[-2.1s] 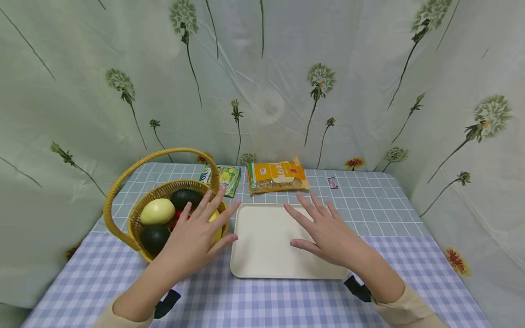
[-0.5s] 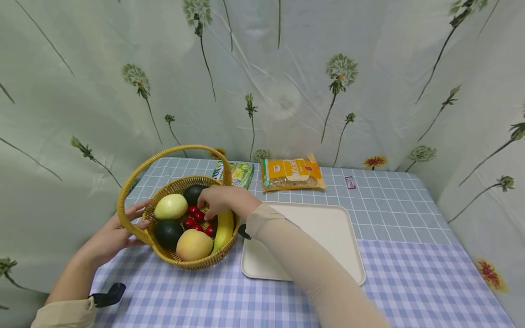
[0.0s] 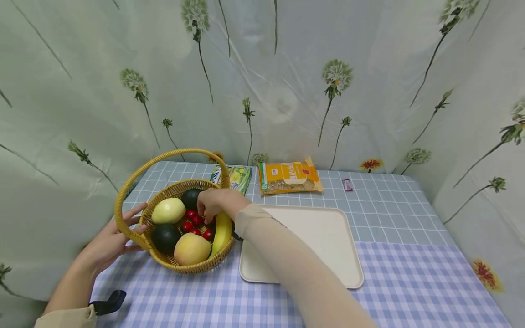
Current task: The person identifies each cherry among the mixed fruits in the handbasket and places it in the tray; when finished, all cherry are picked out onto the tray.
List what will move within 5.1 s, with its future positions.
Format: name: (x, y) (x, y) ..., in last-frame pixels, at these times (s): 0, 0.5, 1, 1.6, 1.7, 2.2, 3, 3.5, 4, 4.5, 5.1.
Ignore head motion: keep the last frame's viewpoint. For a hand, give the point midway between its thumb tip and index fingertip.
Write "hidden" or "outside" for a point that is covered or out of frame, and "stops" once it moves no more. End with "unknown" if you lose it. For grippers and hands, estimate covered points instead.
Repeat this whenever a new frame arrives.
red cherry: hidden hidden hidden hidden hidden hidden (249, 209) (257, 221) (255, 224) stops
right hand: (200, 220) (204, 224) (206, 226) (203, 224) (203, 224) (203, 222) (244, 212) (253, 226) (251, 230) (250, 227) (233, 208)

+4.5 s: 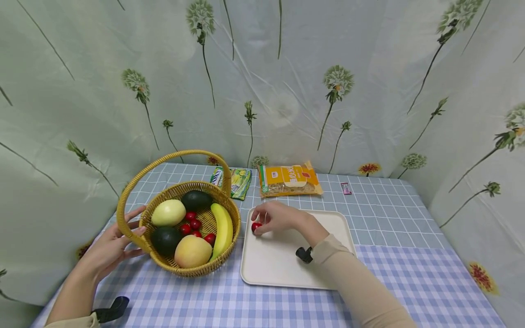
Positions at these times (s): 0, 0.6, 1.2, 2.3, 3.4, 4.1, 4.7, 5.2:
red cherry: (195, 224) (195, 224) (195, 224) (195, 224) (194, 223) (201, 215) (220, 210) (245, 208)
right hand: (252, 229) (235, 210) (196, 216) (189, 224) (190, 228) (195, 221) (215, 215) (241, 214)

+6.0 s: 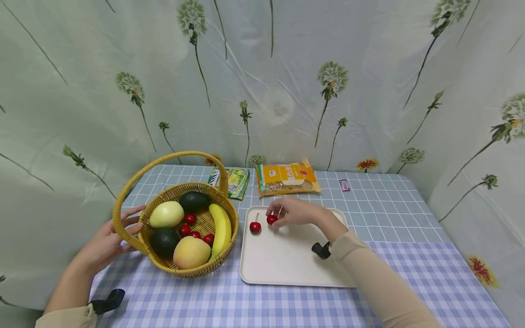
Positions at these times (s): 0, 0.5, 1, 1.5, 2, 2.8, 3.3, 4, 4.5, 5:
right hand: (268, 225) (267, 230) (267, 231) (268, 231) (262, 209) (196, 214) (185, 219) (185, 225) stops

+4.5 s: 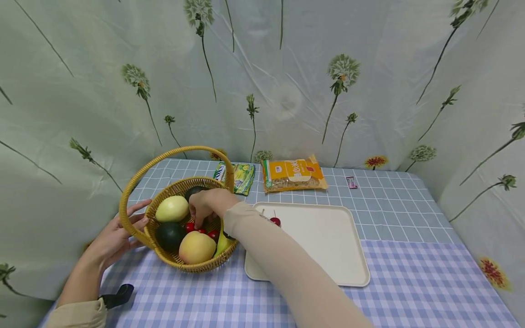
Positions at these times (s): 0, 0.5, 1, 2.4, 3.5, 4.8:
red cherry: (195, 220) (197, 216) (210, 211) (288, 209) (290, 223) (289, 222)
right hand: (193, 227) (193, 223) (205, 216) (282, 215) (286, 228) (230, 212)

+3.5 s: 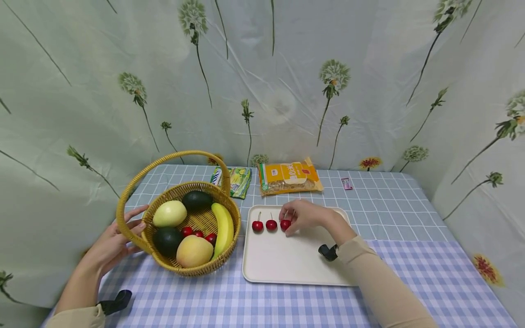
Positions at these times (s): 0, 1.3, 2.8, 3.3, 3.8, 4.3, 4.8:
right hand: (282, 229) (227, 215) (201, 236) (204, 236) stops

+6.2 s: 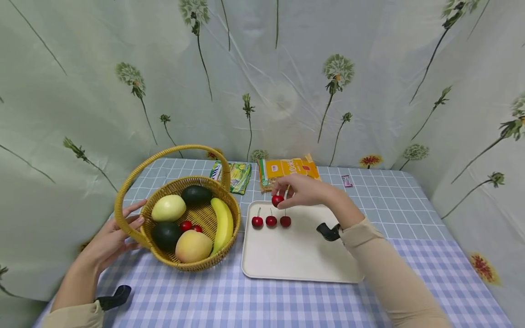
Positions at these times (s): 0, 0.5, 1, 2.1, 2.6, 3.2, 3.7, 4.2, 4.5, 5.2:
red cherry: (277, 200) (297, 213) (301, 221) stops
right hand: (273, 205) (294, 218) (298, 225) (298, 226) (298, 222) (273, 202) (224, 202) (187, 211) (177, 219) (177, 231)

